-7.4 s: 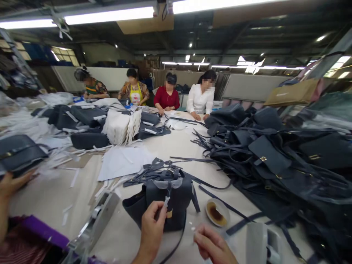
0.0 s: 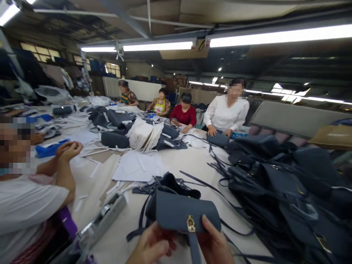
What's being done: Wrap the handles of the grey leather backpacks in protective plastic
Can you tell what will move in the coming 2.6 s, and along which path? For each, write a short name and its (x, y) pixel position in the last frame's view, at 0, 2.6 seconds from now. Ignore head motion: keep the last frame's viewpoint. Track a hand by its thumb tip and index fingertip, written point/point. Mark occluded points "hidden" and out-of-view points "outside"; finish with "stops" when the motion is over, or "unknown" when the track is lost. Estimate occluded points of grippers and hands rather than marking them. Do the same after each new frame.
grey leather backpack: (184, 213) (170, 244)
left hand: (167, 244)/(173, 233) (166, 245)/(172, 243)

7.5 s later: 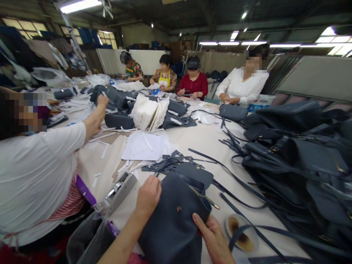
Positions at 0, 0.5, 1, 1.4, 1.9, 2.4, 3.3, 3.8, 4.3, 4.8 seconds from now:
grey leather backpack: (175, 216) (179, 207) (182, 197) (189, 210) (195, 216) (203, 228) (199, 230) (198, 225) (204, 220) (193, 228)

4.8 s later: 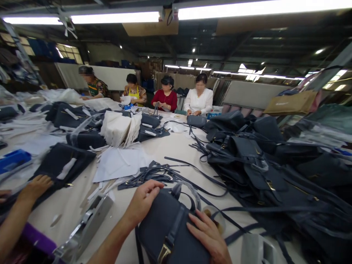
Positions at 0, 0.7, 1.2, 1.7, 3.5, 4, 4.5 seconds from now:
grey leather backpack: (168, 226) (168, 224) (181, 219) (168, 185) (176, 208) (172, 212) (175, 213)
short grey leather strap: hidden hidden hidden (175, 169) hidden (180, 200) (188, 208)
left hand: (157, 187)/(163, 184) (173, 191)/(167, 195) (175, 197)/(168, 206) (139, 178)/(142, 179) (177, 190)/(178, 193) (176, 193)/(177, 195) (185, 216)/(194, 207)
right hand: (197, 241)/(186, 227) (185, 231)/(179, 219) (217, 245)/(213, 249) (179, 173)/(176, 174) unknown

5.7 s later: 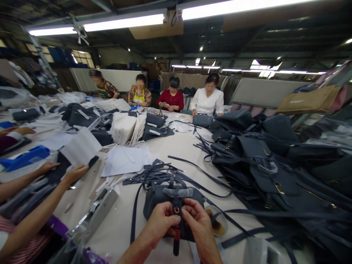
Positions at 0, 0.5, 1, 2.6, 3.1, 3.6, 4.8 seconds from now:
grey leather backpack: (174, 209) (174, 208) (173, 207) (173, 208) (173, 207) (175, 209) (178, 203)
short grey leather strap: (177, 208) (180, 209) (179, 211) (180, 218) (181, 213) (178, 211) (176, 201)
left hand: (181, 221)/(179, 215) (177, 221)/(177, 220) (178, 222)/(177, 219) (180, 212)/(182, 220) (181, 221)/(179, 216) (185, 212)/(184, 211) (181, 207)/(180, 204)
right hand: (182, 209)/(184, 203) (182, 213)/(182, 207) (179, 216)/(184, 216) (182, 230)/(189, 233) unknown

